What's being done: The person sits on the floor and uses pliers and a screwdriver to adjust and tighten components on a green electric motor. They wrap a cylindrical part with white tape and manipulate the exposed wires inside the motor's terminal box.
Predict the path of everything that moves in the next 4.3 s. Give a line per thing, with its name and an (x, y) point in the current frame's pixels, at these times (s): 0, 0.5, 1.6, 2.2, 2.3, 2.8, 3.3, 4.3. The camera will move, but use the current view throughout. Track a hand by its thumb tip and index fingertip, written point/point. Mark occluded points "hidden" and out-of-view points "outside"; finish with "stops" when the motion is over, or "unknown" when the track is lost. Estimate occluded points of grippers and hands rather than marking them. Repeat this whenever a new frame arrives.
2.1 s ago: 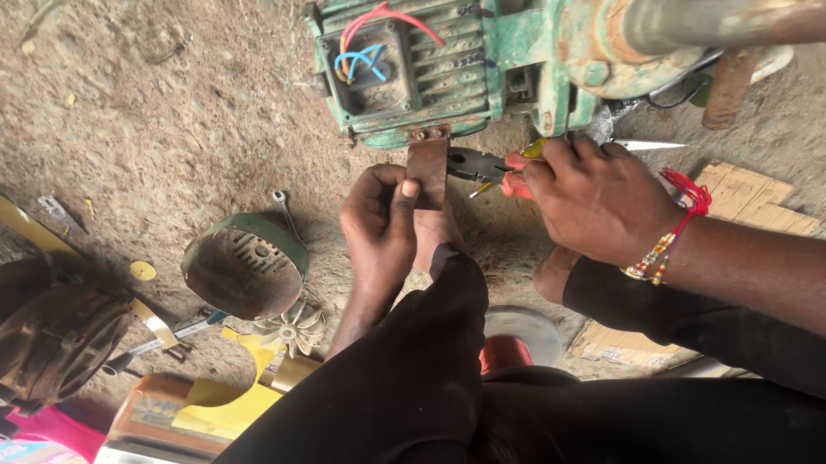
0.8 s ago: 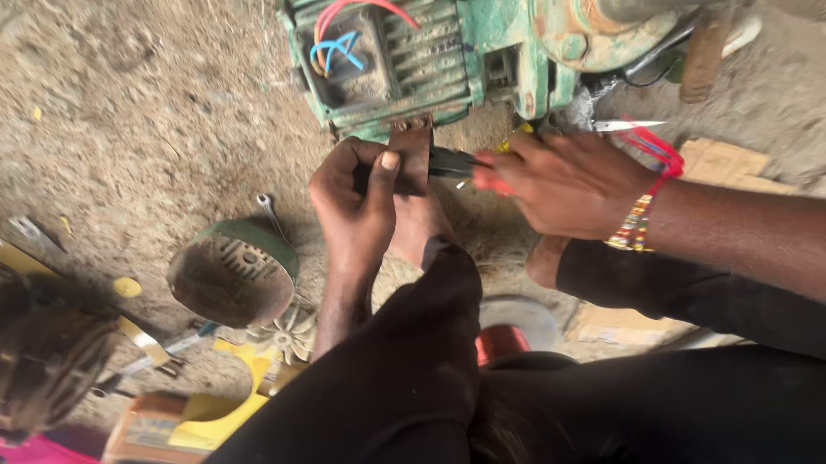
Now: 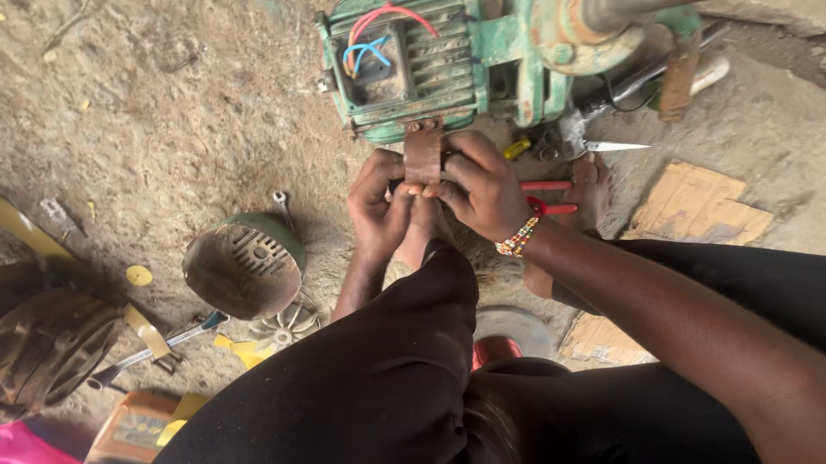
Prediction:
white cylindrical capacitor: (707, 73) (707, 73) (721, 58) (798, 84) (686, 156) (500, 157) (491, 156) (491, 160)
rusty metal strap clamp: (423, 156) (414, 141) (421, 142) (417, 138) (414, 137) (411, 141) (427, 144) (441, 146)
left hand: (420, 180)/(413, 173) (407, 170)/(410, 172) (415, 174)/(418, 172) (407, 168)/(409, 162) (404, 166)/(407, 160) (406, 170)/(406, 164) (423, 174)/(419, 169) (425, 163)/(432, 170)
right hand: (421, 194)/(437, 168) (423, 175)/(441, 165) (681, 65)/(724, 67) (825, 102)/(788, 88) (720, 149)/(679, 129) (526, 144)/(502, 127) (509, 165)/(501, 137) (521, 194)/(499, 124)

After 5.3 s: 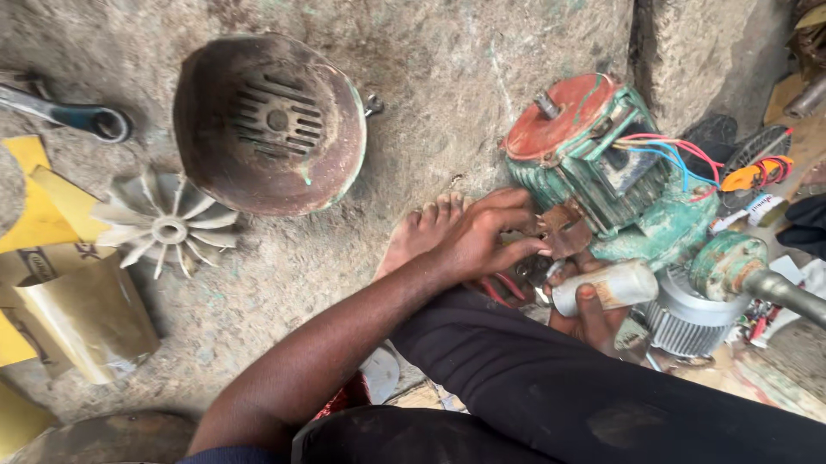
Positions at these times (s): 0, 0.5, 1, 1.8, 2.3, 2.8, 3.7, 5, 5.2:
red-handled pliers: (497, 286) (497, 286) (497, 286) (497, 286) (497, 286) (485, 269) (515, 314) (569, 300) (570, 299)
white cylindrical capacitor: (607, 289) (629, 248) (589, 282) (588, 288) (533, 283) (519, 244) stops
rusty metal strap clamp: (565, 231) (566, 224) (558, 232) (563, 231) (564, 234) (563, 225) (553, 232) (550, 231) (546, 228)
left hand: (545, 256)/(532, 232) (555, 247)/(532, 228) (556, 268)/(543, 239) (549, 268)/(551, 233) (548, 262)/(553, 242) (541, 235)/(544, 229) (557, 223)/(549, 226) (550, 221)/(543, 226) (547, 219)/(541, 223)
right hand: (580, 289)/(598, 268) (594, 238)/(609, 227) (603, 280)/(577, 260) (594, 284)/(578, 270) (527, 279)/(537, 260) (464, 305)/(474, 280) (501, 337)/(502, 329) (542, 318)/(567, 295) (546, 317)/(568, 295)

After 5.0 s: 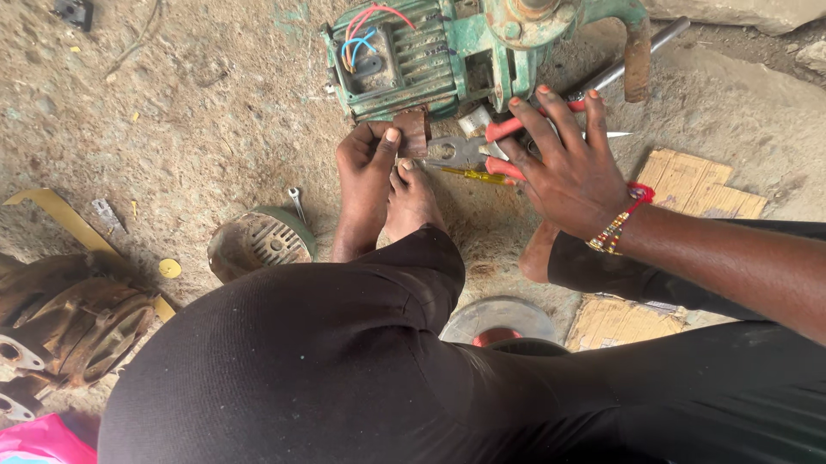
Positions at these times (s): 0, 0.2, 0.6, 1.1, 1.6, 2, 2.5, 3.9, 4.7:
red-handled pliers: (497, 148) (493, 149) (491, 149) (488, 146) (487, 158) (487, 170) (484, 148) (489, 151) (537, 118)
left hand: (395, 133)/(400, 139) (395, 132)/(399, 137) (399, 131)/(400, 138) (398, 130)/(402, 135) (401, 124)/(409, 128) (400, 120)/(410, 127) (392, 149)/(402, 143) (401, 152)/(407, 154) (418, 149)/(406, 137)
right hand: (518, 178)/(506, 139) (519, 174)/(504, 140) (510, 168)/(501, 132) (504, 162)/(516, 134) (516, 177)/(531, 161) (514, 191)/(521, 172) (504, 173)/(493, 139) (509, 173)/(513, 152) (542, 130)/(527, 100)

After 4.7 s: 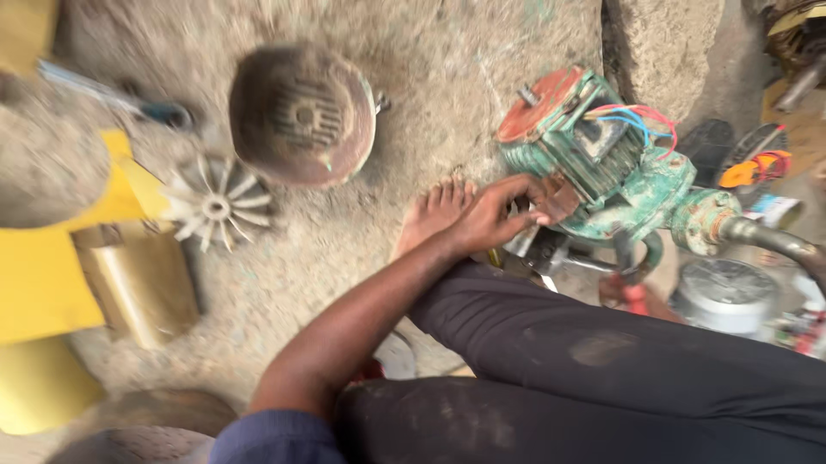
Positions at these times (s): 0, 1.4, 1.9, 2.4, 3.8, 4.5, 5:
red-handled pliers: (631, 286) hidden (603, 324) (603, 324) hidden hidden (553, 308)
white cylindrical capacitor: hidden (548, 230) (585, 247) (602, 238) (583, 228) (573, 207) (574, 213)
rusty metal strap clamp: (556, 198) (542, 201) (554, 200) (555, 202) (587, 220) (573, 212) (557, 211)
left hand: (545, 222)/(541, 204) (534, 200)/(525, 214) (549, 198)/(540, 210) (543, 204)/(537, 207) (578, 227)/(563, 217) (551, 221)/(532, 195) (560, 197)/(543, 205)
right hand: (613, 290)/(615, 263) (517, 241)/(548, 229) (570, 256)/(572, 237) (572, 244)/(586, 221) (605, 247)/(569, 244) (587, 230)/(574, 228) (507, 305)/(536, 280)

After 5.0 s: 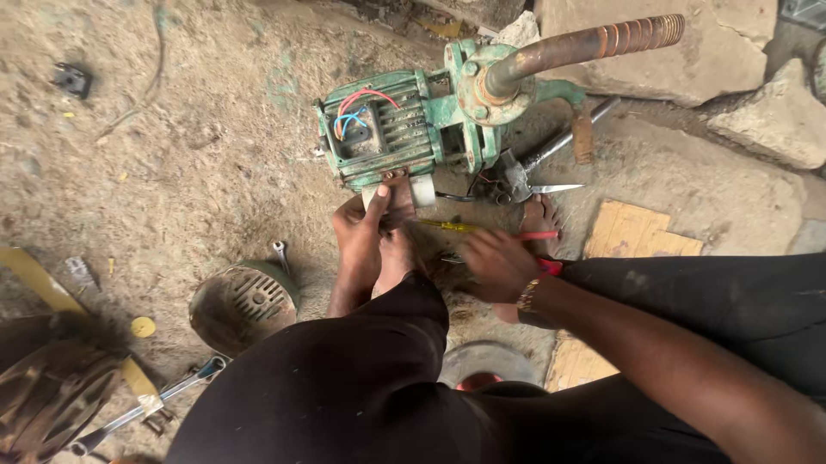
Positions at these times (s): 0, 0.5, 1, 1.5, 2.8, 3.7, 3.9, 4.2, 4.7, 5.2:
red-handled pliers: (497, 251) (484, 247) (451, 269) (443, 265) (432, 266) (443, 262) (446, 267) (432, 265) (430, 270) (433, 272)
left hand: (383, 192)/(390, 202) (385, 179)/(391, 186) (395, 181)/(399, 194) stops
right hand: (460, 282)/(466, 242) (488, 271)/(497, 269) (457, 314)/(439, 274) (434, 286)/(431, 282) (428, 287)/(431, 292) (439, 293)/(440, 295) (444, 301)/(445, 299) (428, 296)/(429, 277) (424, 293)/(426, 297) (431, 301)/(430, 299)

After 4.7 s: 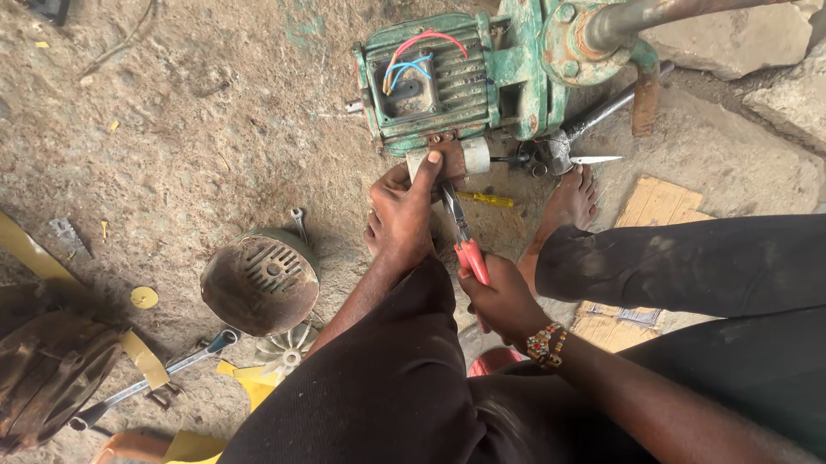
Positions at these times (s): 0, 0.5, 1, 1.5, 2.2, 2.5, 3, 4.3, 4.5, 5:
red-handled pliers: (467, 251) (471, 253) (478, 253) (510, 235) (560, 224) (547, 239) (509, 221) (531, 220) (530, 215) (522, 201)
left hand: (438, 155)/(434, 175) (430, 157)/(431, 166) (427, 161)/(432, 164) (430, 162)/(434, 165) (415, 166)/(422, 161) (415, 166)/(423, 163) (418, 170)/(420, 165) (440, 205)/(421, 169) (440, 203)/(417, 166) (433, 201)/(405, 179)
right hand: (461, 276)/(463, 280) (470, 285)/(468, 283) (475, 279)/(478, 275) (511, 272)/(515, 263) (561, 257)/(557, 236) (556, 271)/(556, 260) (523, 242)/(522, 247) (560, 242)/(545, 246) (551, 234)/(554, 244) (549, 205)/(548, 227)

